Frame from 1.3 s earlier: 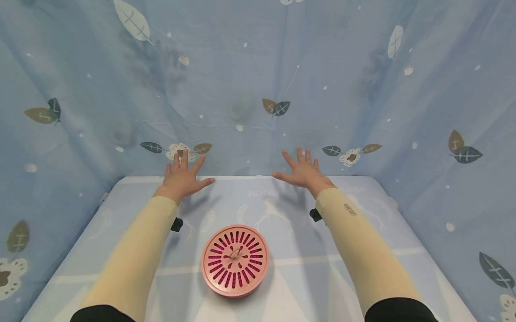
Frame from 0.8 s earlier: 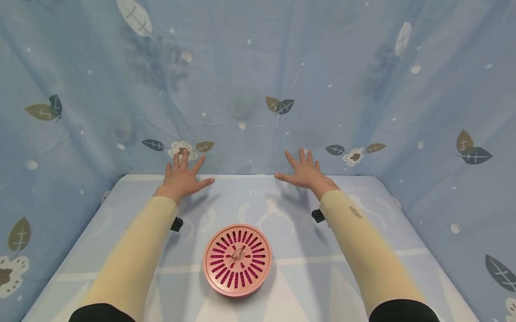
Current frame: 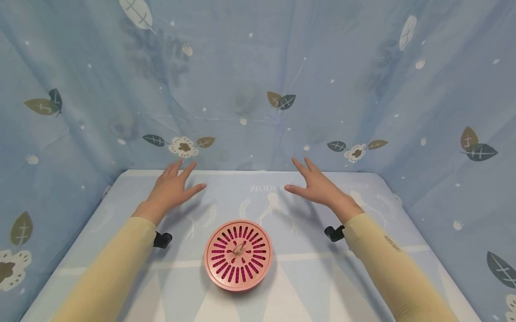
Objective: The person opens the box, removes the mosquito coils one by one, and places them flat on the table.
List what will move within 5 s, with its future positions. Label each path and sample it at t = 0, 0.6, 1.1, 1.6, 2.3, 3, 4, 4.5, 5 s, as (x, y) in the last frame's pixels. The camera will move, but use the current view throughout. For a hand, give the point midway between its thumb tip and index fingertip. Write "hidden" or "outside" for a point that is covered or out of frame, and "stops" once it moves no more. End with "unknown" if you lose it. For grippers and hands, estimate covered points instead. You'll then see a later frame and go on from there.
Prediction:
pink slotted round lid: (238, 254) (238, 254) (238, 254) (238, 254) (241, 254) (243, 255) (193, 215) (177, 214) (169, 216)
left hand: (196, 174) (192, 196) (199, 216) (218, 230) (240, 250) (241, 248) (187, 211) (169, 208) (159, 210)
right hand: (287, 173) (281, 200) (276, 225) (267, 250) (263, 254) stops

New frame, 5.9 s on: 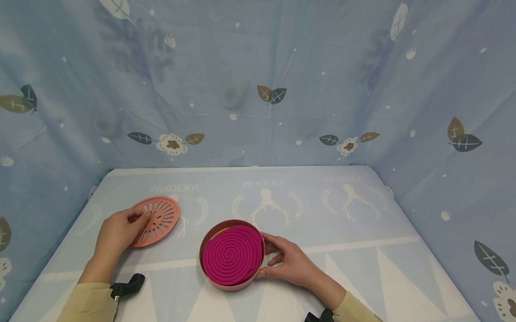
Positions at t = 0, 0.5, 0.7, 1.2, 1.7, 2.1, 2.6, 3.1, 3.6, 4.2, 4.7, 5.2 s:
left hand: (143, 215) (145, 214) (151, 210) (180, 232) (200, 252) (204, 254) stops

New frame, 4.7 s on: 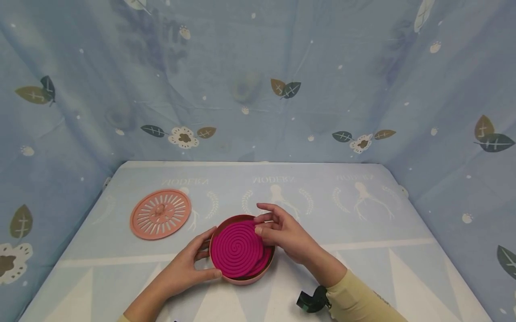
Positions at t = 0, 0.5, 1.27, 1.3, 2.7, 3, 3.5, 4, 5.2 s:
magenta mosquito coil: (237, 249) (237, 248) (239, 250) (239, 250) (248, 236) (254, 229) (267, 213) (277, 203) (284, 187)
right hand: (254, 219) (252, 227) (251, 236) (251, 237) (265, 225) (270, 220) (282, 208) (292, 198) (298, 183)

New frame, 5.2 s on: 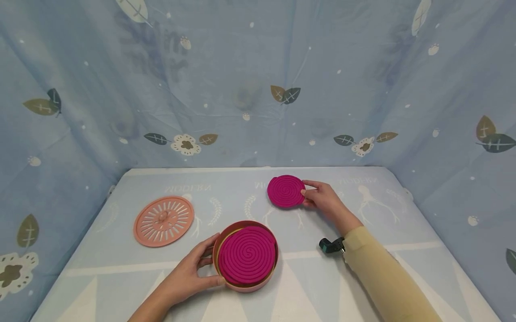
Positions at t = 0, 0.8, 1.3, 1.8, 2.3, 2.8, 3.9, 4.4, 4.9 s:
right hand: (300, 187) (298, 184) (299, 183) (301, 181) (302, 181) (295, 188) (278, 209) (266, 224) (261, 230)

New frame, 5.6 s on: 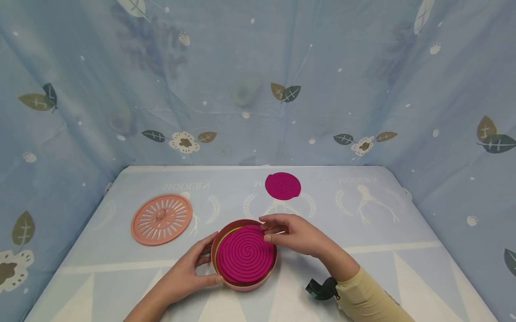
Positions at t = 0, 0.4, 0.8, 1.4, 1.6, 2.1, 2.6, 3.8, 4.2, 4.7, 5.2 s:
right hand: (259, 230) (259, 231) (258, 233) (258, 230) (258, 229) (258, 229) (257, 230) (255, 242) stops

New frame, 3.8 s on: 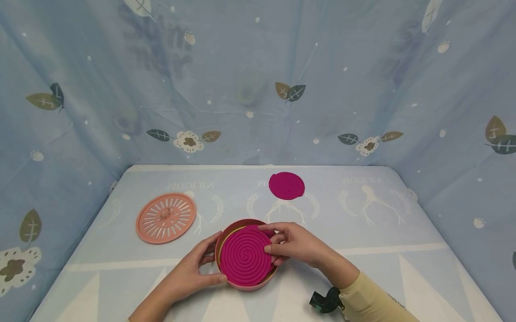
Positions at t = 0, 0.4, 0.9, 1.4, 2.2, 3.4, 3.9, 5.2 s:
magenta mosquito coil: (246, 255) (247, 254) (247, 254) (247, 254) (256, 239) (299, 200) (310, 192) (327, 183)
right hand: (259, 241) (260, 239) (260, 240) (260, 240) (269, 225) (314, 193) (325, 187) (342, 179)

